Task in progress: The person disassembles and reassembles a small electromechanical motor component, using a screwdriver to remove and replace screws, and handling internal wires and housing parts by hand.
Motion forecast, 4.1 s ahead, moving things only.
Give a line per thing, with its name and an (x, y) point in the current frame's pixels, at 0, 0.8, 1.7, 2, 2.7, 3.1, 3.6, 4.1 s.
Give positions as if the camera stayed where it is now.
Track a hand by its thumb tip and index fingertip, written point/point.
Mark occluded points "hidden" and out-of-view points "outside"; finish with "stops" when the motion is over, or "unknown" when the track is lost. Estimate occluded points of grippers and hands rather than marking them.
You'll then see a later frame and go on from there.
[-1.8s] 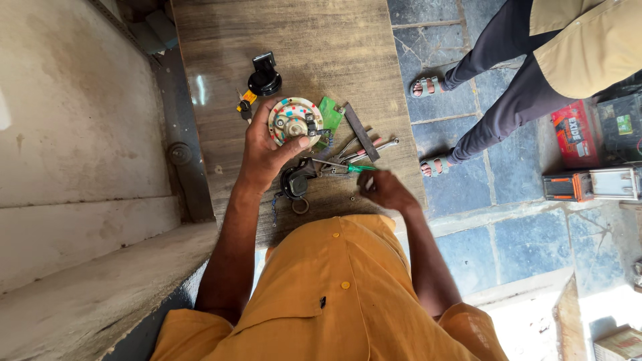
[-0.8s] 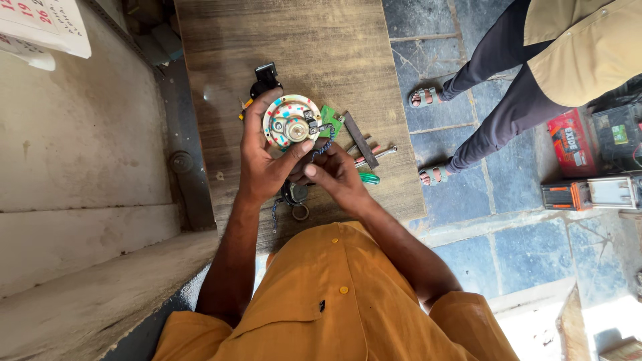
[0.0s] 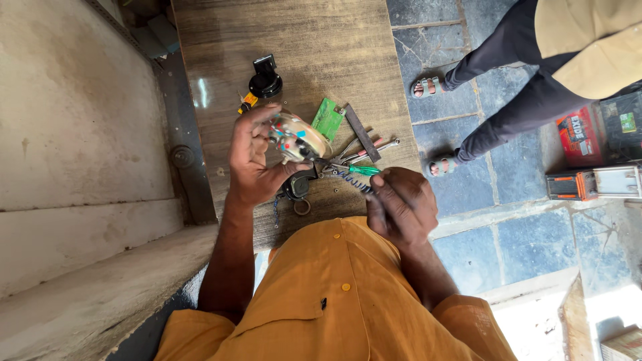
round metal horn housing with coloured spots and coiled wire: (298, 138) (326, 158) (326, 154) stops
left hand: (308, 164)/(276, 107) (338, 163)/(320, 149) (339, 156)/(319, 148) stops
right hand: (372, 188)/(378, 179) (358, 143)/(359, 135) (358, 124)/(356, 119) (358, 123)/(359, 122) (350, 112)/(348, 114) stops

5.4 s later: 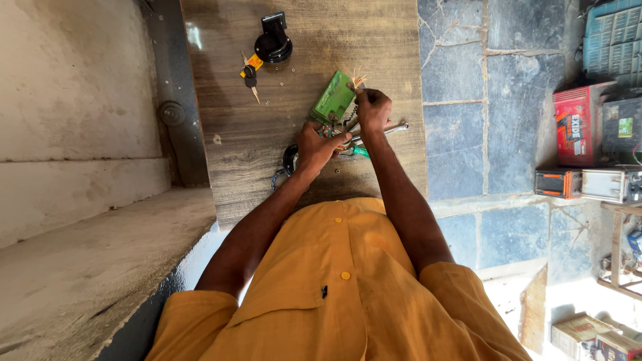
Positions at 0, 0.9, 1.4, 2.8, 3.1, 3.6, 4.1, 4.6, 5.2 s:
round metal horn housing with coloured spots and coiled wire: (332, 130) (255, 83) (215, 94) (250, 109) (242, 115) (241, 118) (243, 120) (254, 128) (278, 133)
black plastic snail-shaped horn cover: (273, 41) (273, 41) (273, 41) (260, 61) (249, 81) (264, 62) (295, 52) stops
thin metal diaphragm disc with centre stud: hidden hidden hidden hidden hidden (253, 87) (257, 85) (270, 74) (336, 79)
left hand: (349, 135)/(327, 129) (232, 75)/(275, 74) (185, 91)/(226, 80) (229, 98)/(251, 93) (222, 105)/(247, 97) (217, 109)/(243, 101) (240, 103)/(241, 114) (237, 104)/(251, 117) (273, 113)/(260, 131)
right hand: (360, 93)/(358, 98) (360, 98)/(357, 105) (281, 182)/(272, 153) (261, 84)/(264, 52) (259, 105)/(251, 70) (263, 84)/(270, 50) (264, 77)/(260, 66) (273, 78)/(267, 71) (351, 67)/(347, 50)

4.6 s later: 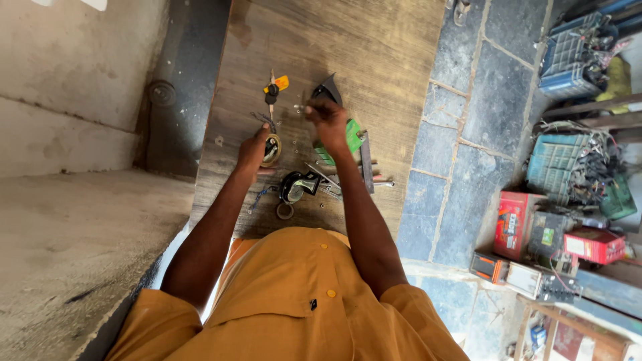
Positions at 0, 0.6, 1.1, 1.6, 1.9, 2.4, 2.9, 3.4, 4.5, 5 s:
round metal horn housing with coloured spots and coiled wire: (270, 149) (290, 160) (289, 166) hidden hidden hidden hidden hidden (295, 145) (330, 147)
thin metal diaphragm disc with centre stud: (306, 109) (376, 143) (409, 182) (387, 136) (373, 153) (353, 162) (351, 179) (352, 152) (407, 179) (416, 192)
left hand: (265, 124)/(269, 138) (294, 142)/(271, 152) (294, 143)/(274, 163) (354, 145)/(340, 118) (370, 167)/(365, 148) (340, 154)/(329, 154) (347, 155)/(335, 165) (348, 137)/(337, 143) (294, 138)/(297, 135) (312, 120)/(345, 128)
right hand: (306, 113)/(304, 105) (390, 136)/(391, 122) (432, 185)/(424, 177) (388, 151)/(395, 132) (362, 154)/(370, 145) (353, 166)/(358, 157) (354, 174)/(360, 167) (369, 166)/(350, 149) (442, 191)/(396, 151) (452, 206)/(410, 157)

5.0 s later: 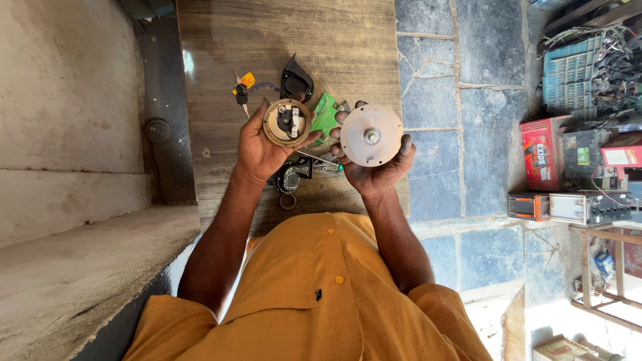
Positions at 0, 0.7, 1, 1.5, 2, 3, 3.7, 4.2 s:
round metal horn housing with coloured spots and coiled wire: (287, 122) (295, 125) (296, 122) (315, 138) (310, 140) (308, 140) (312, 144) (323, 166)
thin metal diaphragm disc with centre stud: (371, 135) (364, 139) (362, 137) (316, 134) (311, 138) (308, 138) (312, 141) (323, 164)
left hand: (260, 101)/(295, 99) (264, 99)/(303, 98) (269, 104)/(300, 94) (285, 124)/(297, 113) (286, 127)/(297, 117) (281, 115)/(297, 112) (287, 117)/(310, 114) (317, 130)/(341, 147)
right hand: (411, 138)/(360, 106) (403, 145)/(355, 108) (393, 149)/(355, 107) (291, 153)/(326, 113) (283, 156)/(326, 116) (296, 168)/(330, 111) (303, 167)/(335, 117) (341, 155)/(339, 148)

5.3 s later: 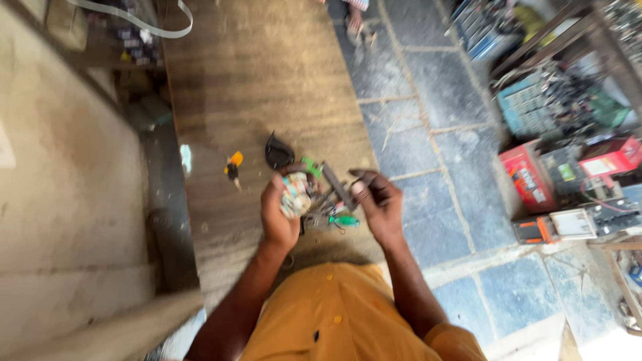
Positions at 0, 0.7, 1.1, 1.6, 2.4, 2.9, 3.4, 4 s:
round metal horn housing with coloured spots and coiled wire: (295, 195) (293, 204) (304, 216) (301, 205) (306, 203) (306, 202) (303, 203) (284, 201)
left hand: (277, 181)/(301, 169) (262, 187)/(296, 178) (278, 175)/(327, 179) (282, 176)/(318, 176) (283, 182)/(313, 173) (283, 184)/(313, 175) (281, 181)/(310, 175) (272, 173)/(294, 186)
right hand: (353, 186)/(350, 177) (312, 212)/(312, 199) (323, 223)/(321, 206) (316, 217)/(343, 173) (297, 227)/(323, 184) (297, 229)/(322, 185) (294, 227)/(318, 183) (318, 198)/(316, 193)

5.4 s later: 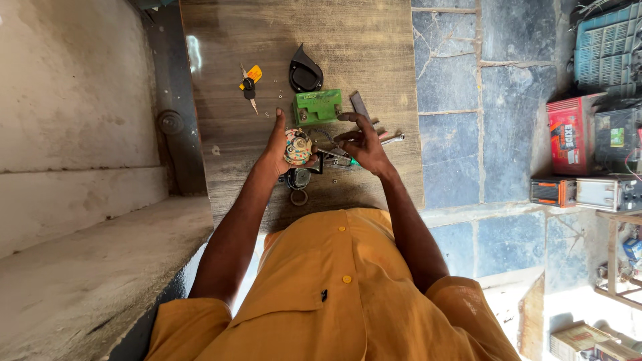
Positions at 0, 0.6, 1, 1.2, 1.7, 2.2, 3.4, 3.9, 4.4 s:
round metal horn housing with coloured spots and coiled wire: (297, 147) (309, 151) (315, 140) (302, 140) (286, 137) (291, 127) stops
left hand: (277, 111)/(311, 137) (298, 107)/(330, 142) (284, 117)/(315, 113) (275, 124)/(305, 115) (264, 111)/(283, 117) (269, 99)/(293, 109) (272, 100)/(291, 123) (272, 100)/(292, 122) (269, 101)/(293, 115)
right hand: (343, 146)/(342, 119) (322, 148)/(320, 133) (330, 137)/(334, 121) (318, 137)/(322, 124) (320, 161)/(321, 142) (342, 134)/(343, 130) (344, 115)/(343, 109) (344, 116)/(348, 108) (343, 119)/(346, 113)

